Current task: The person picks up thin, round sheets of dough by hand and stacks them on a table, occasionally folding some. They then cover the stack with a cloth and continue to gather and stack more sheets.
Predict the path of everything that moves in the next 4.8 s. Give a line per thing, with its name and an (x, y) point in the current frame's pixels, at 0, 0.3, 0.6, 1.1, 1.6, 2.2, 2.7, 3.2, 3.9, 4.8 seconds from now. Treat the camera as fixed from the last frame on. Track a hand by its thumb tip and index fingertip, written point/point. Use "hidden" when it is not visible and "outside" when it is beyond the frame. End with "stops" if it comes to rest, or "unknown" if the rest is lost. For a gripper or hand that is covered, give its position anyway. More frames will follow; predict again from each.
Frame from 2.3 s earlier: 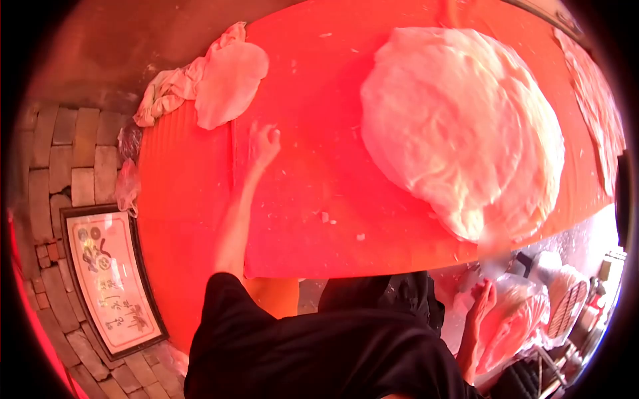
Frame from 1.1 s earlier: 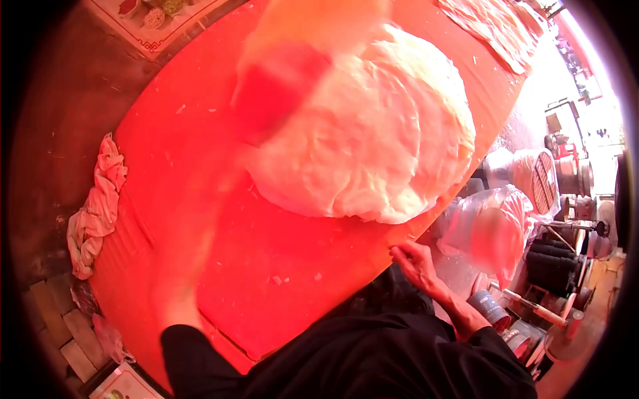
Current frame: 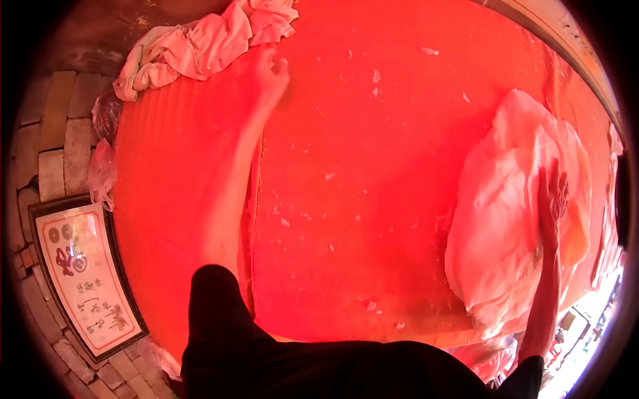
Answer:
pale cloth: (205, 45) (205, 45) (203, 43) (229, 144) (290, 224) (305, 286) (280, 295) (525, 272) (523, 207) (579, 117)
left hand: (285, 62)/(282, 57) (243, 45)/(236, 41) (233, 50)/(227, 47) (325, 223)/(329, 185) (209, 260)/(205, 254) (172, 301)/(178, 293) (82, 314)/(82, 295) unknown
right hand: (542, 180)/(555, 165) (544, 178)/(556, 163) (541, 177)/(555, 162) (540, 175)/(551, 160) (399, 306)/(417, 284) (452, 353)/(448, 345) (460, 358)/(440, 339) unknown

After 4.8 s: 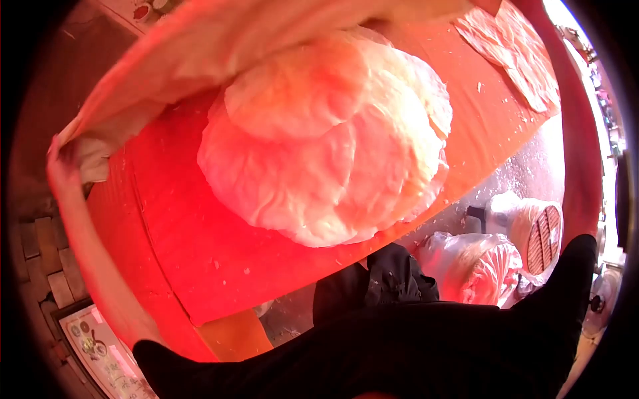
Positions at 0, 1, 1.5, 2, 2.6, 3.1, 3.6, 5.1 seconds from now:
pale cloth: (235, 40) (444, 63) stops
thin round dough sheet: hidden (512, 83) (512, 83) (512, 83) (512, 83) (521, 96) (528, 94) (568, 53)
thin round dough sheet: hidden hidden (503, 80) (503, 80) (503, 80) (503, 80) (508, 85) (491, 121)
left hand: (55, 143)/(60, 134) (452, 237)/(450, 231) unknown
right hand: outside (479, 231)/(479, 225) (513, 236)/(513, 233) (538, 212)/(538, 210) (570, 158)/(567, 161) (561, 95)/(559, 98) (559, 86)/(559, 88) unknown

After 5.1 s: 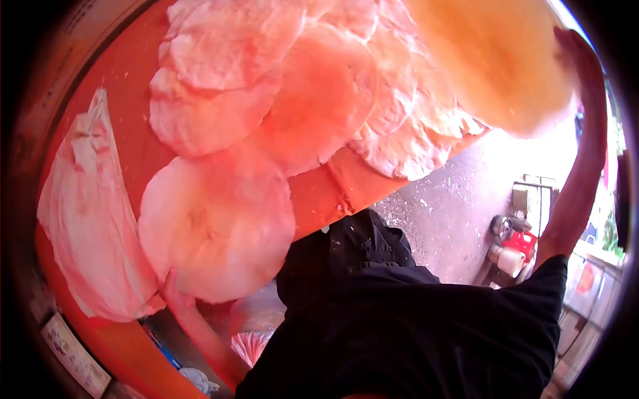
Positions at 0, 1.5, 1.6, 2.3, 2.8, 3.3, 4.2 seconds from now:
thin round dough sheet: (489, 55) (516, 73) (516, 73) (516, 73) (516, 73) (516, 73) hidden
thin round dough sheet: (217, 221) (465, 20) (466, 25) (449, 21) stops
thin round dough sheet: (419, 135) (457, 93) (459, 93) (553, 105) (531, 52) stops
thin round dough sheet: hidden (475, 82) (475, 82) (475, 82) (475, 82) (467, 71) (503, 60)
thin round dough sheet: hidden hidden hidden (392, 73) (392, 73) (387, 68) (420, 48)
left hand: (169, 269)/(172, 255) (473, 11)/(464, 8) (468, 21)/(456, 17) (415, 126)/(414, 102) (414, 116)/(411, 94) (418, 84)/(418, 61) (454, 85)/(452, 83)
right hand: (554, 26)/(552, 29) (510, 115)/(503, 118) (510, 114)/(504, 118) (575, 85)/(572, 81) (518, 81)/(512, 85) (475, 85)/(476, 93) (494, 82)/(486, 82)

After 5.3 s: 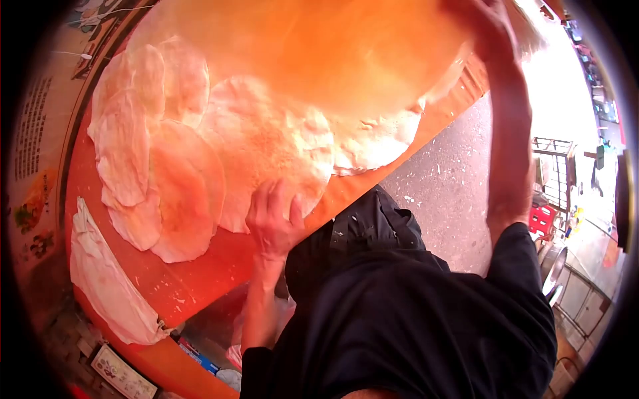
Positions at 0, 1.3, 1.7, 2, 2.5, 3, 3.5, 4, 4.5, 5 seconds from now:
thin round dough sheet: (268, 155) (308, 61) (414, 14) (414, 14) (414, 14) (414, 14) hidden hidden hidden hidden
thin round dough sheet: (371, 132) (371, 132) (371, 132) (381, 114) (545, 136) outside (463, 9) hidden hidden hidden
thin round dough sheet: hidden hidden (292, 69) (292, 69) (292, 69) (307, 81) (357, 159) (394, 4) (433, 20) (433, 20)
left hand: (298, 196)/(282, 178) (331, 203)/(320, 182) (295, 136)/(286, 117) (296, 124)/(288, 104) (278, 111)/(276, 102) (265, 146)/(263, 138) (376, 232)/(377, 218) (325, 186)/(320, 163) (261, 91)/(250, 73) (248, 91)/(250, 69)
right hand: outside (367, 15)/(359, 13) (429, 84)/(431, 84) (409, 97)/(408, 106) (530, 103)/(518, 92) unknown

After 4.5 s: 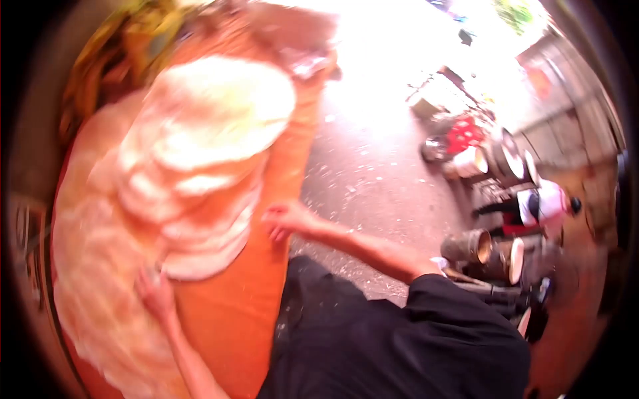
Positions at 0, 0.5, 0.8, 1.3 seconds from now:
thin round dough sheet: (135, 244) (135, 244) (133, 237) (199, 282)
left hand: (160, 273)/(143, 266) (152, 280)/(140, 264) (140, 287)/(130, 273) (245, 326)/(240, 306)
right hand: (265, 215)/(265, 220) (254, 248)/(250, 243) (254, 258)/(249, 252) (218, 258)/(215, 258)

